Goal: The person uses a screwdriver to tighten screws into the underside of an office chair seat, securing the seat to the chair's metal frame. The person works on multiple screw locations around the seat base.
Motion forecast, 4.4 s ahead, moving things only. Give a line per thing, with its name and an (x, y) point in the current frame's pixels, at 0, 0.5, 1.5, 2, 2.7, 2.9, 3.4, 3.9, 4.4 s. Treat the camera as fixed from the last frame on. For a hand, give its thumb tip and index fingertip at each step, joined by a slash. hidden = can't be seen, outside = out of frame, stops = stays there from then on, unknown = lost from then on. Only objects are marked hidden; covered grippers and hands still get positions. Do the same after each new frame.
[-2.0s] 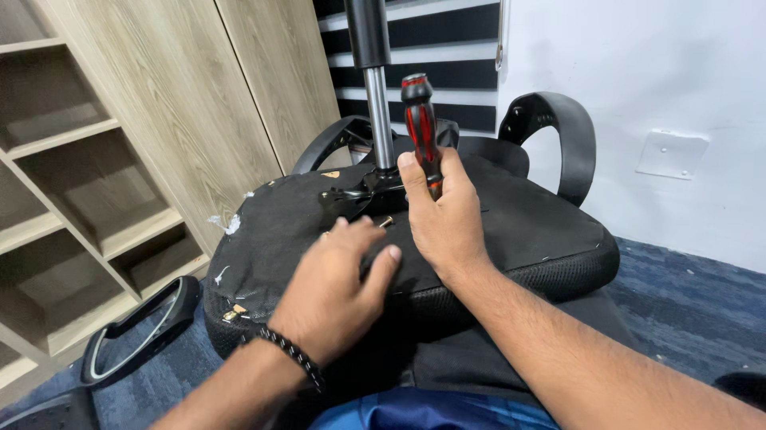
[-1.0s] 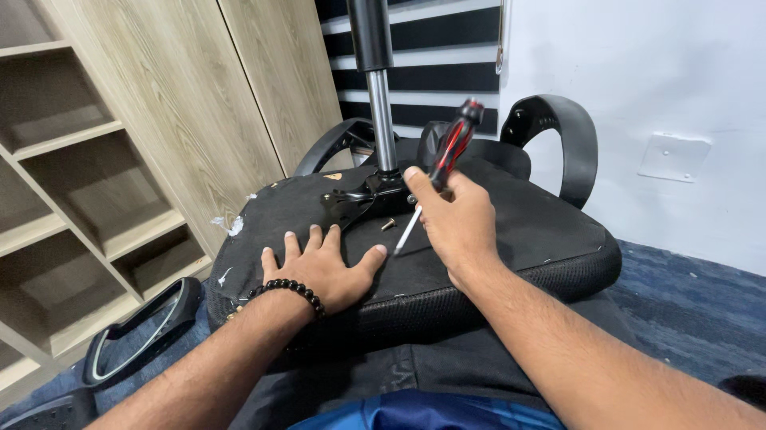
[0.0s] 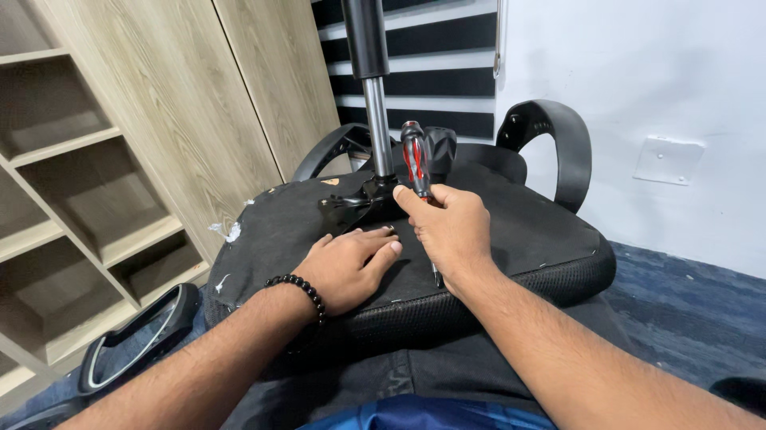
red and black screwdriver: (421, 189) (426, 191) (430, 186) (410, 179) (399, 180) (397, 181) (376, 186) (346, 188) (328, 189)
small metal screw: (389, 228) (378, 241) (354, 268) (354, 257) (355, 242) (355, 242) hidden hidden hidden
left hand: (395, 252)/(395, 242) (398, 259)/(396, 236) (384, 275)/(379, 272) (374, 266)/(354, 255) (365, 278)/(352, 279) (366, 284)/(345, 284) (355, 294)/(347, 288) (355, 296)/(348, 294) (358, 295)/(346, 298)
right hand: (399, 190)/(407, 218) (403, 191)/(408, 219) (416, 173)/(406, 205) (399, 173)/(388, 198) (381, 181)/(376, 205) (379, 183)/(371, 205) (358, 191)/(352, 208) (335, 197)/(328, 221) (320, 102)/(297, 138)

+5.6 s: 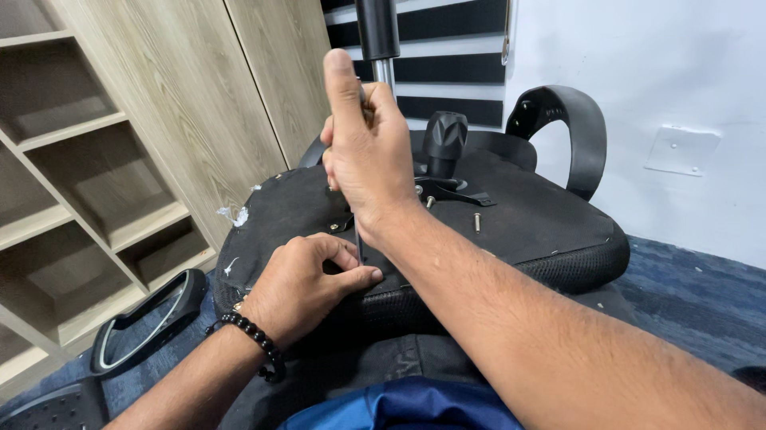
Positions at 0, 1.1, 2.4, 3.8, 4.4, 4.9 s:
red and black screwdriver: (353, 167) (348, 173) (336, 170) (334, 164) (322, 174) (335, 173)
left hand: (381, 275)/(350, 280) (373, 281)/(352, 289) (377, 280)/(349, 287) (373, 274)/(351, 272) (368, 280)/(358, 279) (370, 271)/(357, 254)
right hand: (336, 67)/(330, 118) (315, 77)/(322, 122) (337, 72)/(311, 131) (300, 113)/(319, 139) (288, 137)/(310, 159) (316, 127)/(322, 164)

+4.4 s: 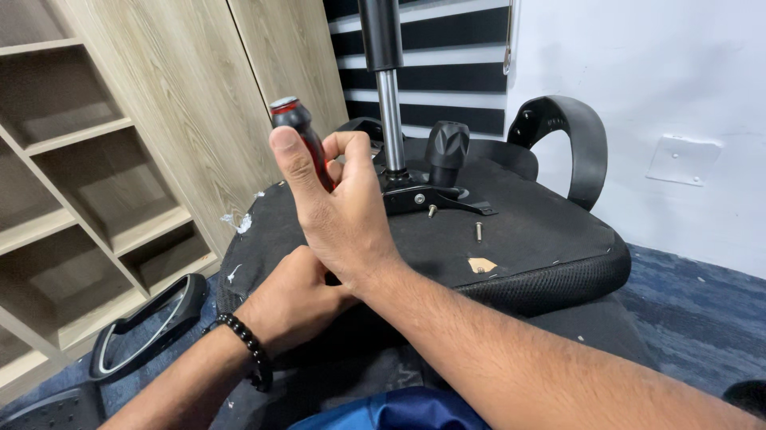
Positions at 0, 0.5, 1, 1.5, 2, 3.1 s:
red and black screwdriver: (322, 182) (336, 180) (361, 175) (332, 176) (320, 183) (366, 180)
left hand: (367, 287)/(357, 285) (369, 278)/(357, 261) (371, 286)/(376, 278) (375, 285)/(354, 274) (371, 288)/(364, 290) (371, 284)/(357, 285)
right hand: (289, 145)/(311, 167) (317, 135)/(323, 171) (367, 117)/(344, 176) (346, 122)/(320, 178) (330, 135)/(322, 183) (342, 162)/(343, 182)

